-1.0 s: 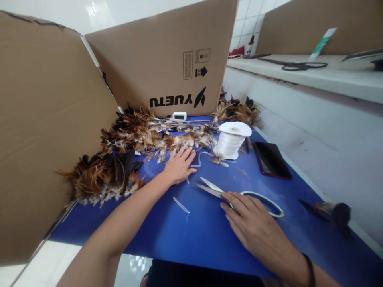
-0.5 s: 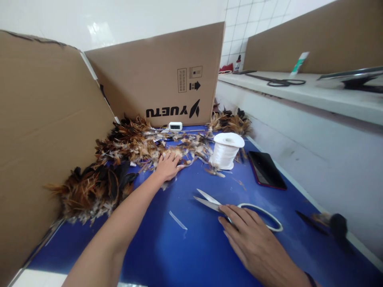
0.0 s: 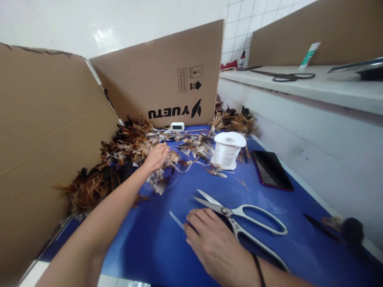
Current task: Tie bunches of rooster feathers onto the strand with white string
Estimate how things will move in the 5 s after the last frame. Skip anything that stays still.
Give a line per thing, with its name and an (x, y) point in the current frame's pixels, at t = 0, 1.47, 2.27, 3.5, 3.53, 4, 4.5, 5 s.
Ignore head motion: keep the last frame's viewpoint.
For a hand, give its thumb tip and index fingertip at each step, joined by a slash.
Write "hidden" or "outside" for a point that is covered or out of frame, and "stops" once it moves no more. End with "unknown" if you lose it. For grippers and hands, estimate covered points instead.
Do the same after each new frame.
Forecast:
bunch of golden-brown rooster feathers: hidden hidden hidden hidden hidden (154, 147) (159, 156) (166, 171)
loose clump of brown and white feathers: (168, 156) (190, 149) (170, 158) (185, 151) stops
left hand: (167, 150)/(170, 150) (197, 148)/(199, 149) (167, 168)/(159, 160) (165, 148)/(164, 141) (160, 148)/(158, 142) (156, 152)/(150, 146) unknown
right hand: (189, 234)/(187, 229) (187, 227)/(186, 224) (191, 228)/(187, 225) (195, 230)/(184, 223) (195, 230)/(184, 223) (193, 231)/(183, 222) (193, 230)/(185, 225) (194, 227)/(188, 227)

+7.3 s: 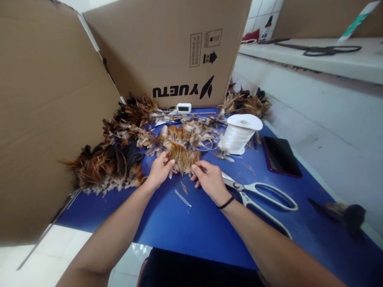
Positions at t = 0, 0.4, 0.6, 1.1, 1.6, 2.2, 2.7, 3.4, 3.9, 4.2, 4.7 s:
left hand: (177, 160)/(174, 156) (172, 159)/(171, 159) (172, 158)/(171, 158) (175, 159)/(173, 157) (176, 160)/(177, 160) (183, 167)/(183, 167) (179, 169)/(181, 169) (184, 166)/(185, 169) (180, 166)/(181, 168) (181, 162)/(182, 165) (183, 163)/(182, 165)
right hand: (192, 165)/(191, 169) (193, 166)/(192, 168) (197, 165)/(197, 155) (180, 170)/(182, 172) (184, 164)/(187, 167) (185, 166)/(189, 167) (187, 160)/(191, 168) (185, 161)/(190, 169) (189, 156)/(191, 166) (187, 158)/(190, 167) (187, 160)/(193, 170)

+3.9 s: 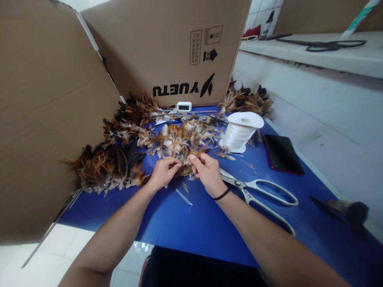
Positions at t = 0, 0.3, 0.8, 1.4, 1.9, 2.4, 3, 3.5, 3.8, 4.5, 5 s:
bunch of golden-brown rooster feathers: (189, 161) (187, 161) (187, 161) (187, 162) (188, 163) (189, 161) (187, 158) (183, 155) (183, 159) (185, 159) (182, 156)
right hand: (190, 155)/(192, 164) (188, 157)/(191, 165) (188, 158)/(194, 169) (186, 161)/(189, 164) (186, 161)/(189, 166) (188, 159)/(193, 168) (189, 161)/(192, 166) (183, 169)/(181, 156) (185, 166)/(179, 165) (187, 163)/(184, 165) (196, 156)/(193, 149)

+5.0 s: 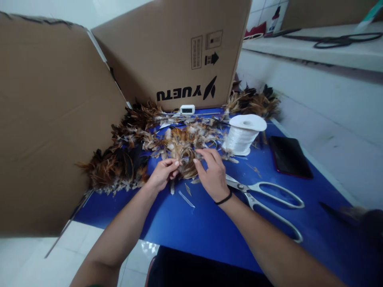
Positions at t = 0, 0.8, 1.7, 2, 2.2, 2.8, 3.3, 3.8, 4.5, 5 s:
bunch of golden-brown rooster feathers: (184, 160) (184, 160) (189, 163) (190, 164) (191, 163) (192, 162) (190, 163) (191, 164) (190, 164) (183, 163)
left hand: (181, 163)/(180, 167) (183, 164)/(185, 165) (188, 167)/(189, 171) (189, 171)/(191, 173) (189, 173)/(192, 171) (190, 172)/(190, 174) (188, 169)/(187, 175) (188, 168)/(188, 176) (187, 169)/(185, 176) (179, 160)/(179, 162)
right hand: (198, 160)/(194, 153) (183, 170)/(181, 170) (185, 168)/(185, 167) (187, 164)/(193, 170) (188, 163)/(195, 169) (187, 166)/(193, 169) (186, 168)/(189, 169) (187, 168)/(188, 170) (186, 168)/(186, 170) (193, 173)/(191, 174)

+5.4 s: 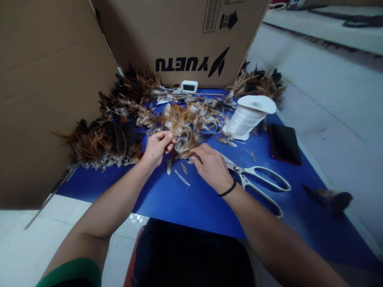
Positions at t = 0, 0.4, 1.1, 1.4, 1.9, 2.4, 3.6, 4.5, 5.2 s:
bunch of golden-brown rooster feathers: (179, 137) (185, 141) (190, 143) (190, 143) (195, 144) (196, 147) (191, 144) (193, 142) (194, 146)
left hand: (176, 134)/(175, 137) (182, 141)/(181, 145) (185, 145)/(183, 149) (186, 143)/(183, 148) (189, 148)/(187, 154) (189, 152)/(189, 155) (187, 143)/(185, 148) (189, 144)/(186, 151) (190, 150)/(188, 155)
right hand: (194, 156)/(189, 153) (191, 153)/(189, 155) (199, 149)/(194, 150) (197, 151)/(194, 153) (197, 153)/(194, 156) (197, 152)/(195, 158) (199, 156)/(198, 161) (200, 154)/(195, 156) (200, 155)/(195, 157)

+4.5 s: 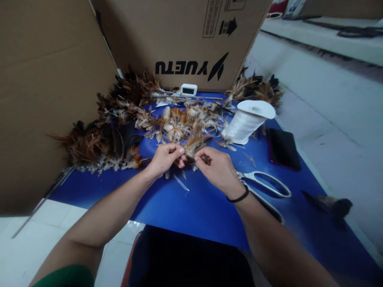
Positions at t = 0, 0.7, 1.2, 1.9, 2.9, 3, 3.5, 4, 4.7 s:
bunch of golden-brown rooster feathers: (192, 147) (194, 150) (194, 149) (195, 149) (200, 145) (202, 145) (199, 149) (199, 151) (178, 133)
left hand: (188, 149)/(185, 155) (189, 154)/(188, 159) (186, 153)/(187, 159) (193, 156)/(186, 166) (193, 158)/(191, 162) (193, 157)/(191, 161) (192, 158)/(188, 162) (191, 158)/(188, 165) (176, 141)/(173, 143)
right hand: (199, 159)/(195, 160) (199, 159)/(195, 162) (199, 149)/(201, 157) (190, 156)/(190, 161) (192, 152)/(195, 160) (192, 152)/(194, 159) (192, 156)/(191, 161) (192, 154)/(193, 161) (191, 155)/(190, 152)

